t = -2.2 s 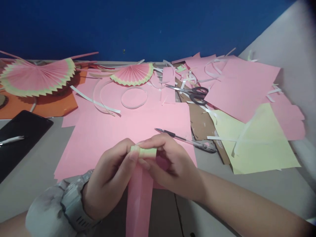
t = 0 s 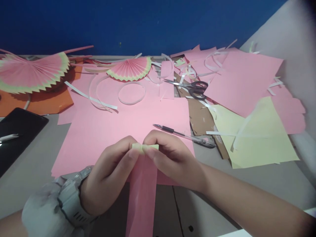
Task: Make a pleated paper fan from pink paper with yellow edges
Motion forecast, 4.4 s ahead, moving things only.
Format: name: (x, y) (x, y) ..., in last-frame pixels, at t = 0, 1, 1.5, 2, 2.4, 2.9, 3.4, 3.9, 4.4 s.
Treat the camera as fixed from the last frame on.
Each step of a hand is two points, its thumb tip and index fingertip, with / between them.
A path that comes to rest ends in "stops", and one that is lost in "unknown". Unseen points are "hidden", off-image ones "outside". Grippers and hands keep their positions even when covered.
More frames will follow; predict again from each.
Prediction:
pink paper strip with yellow edges: (143, 193) (143, 194) (141, 188) (141, 182) (143, 176) (144, 175) (143, 174) (143, 177) (147, 172)
left hand: (138, 147)/(134, 167) (135, 143)/(127, 164) (140, 144)/(131, 163) (143, 145)/(132, 163) (144, 148)/(134, 165) (147, 150)/(134, 167) (147, 148)/(135, 165) (146, 147)/(136, 164) (146, 151)/(135, 165)
right hand: (146, 146)/(149, 157) (138, 153)/(148, 161) (144, 138)/(148, 149) (148, 130)/(152, 143) (151, 128)/(154, 140) (152, 128)/(154, 141) (150, 129)/(153, 141) (144, 135)/(152, 143) (150, 126)/(158, 138)

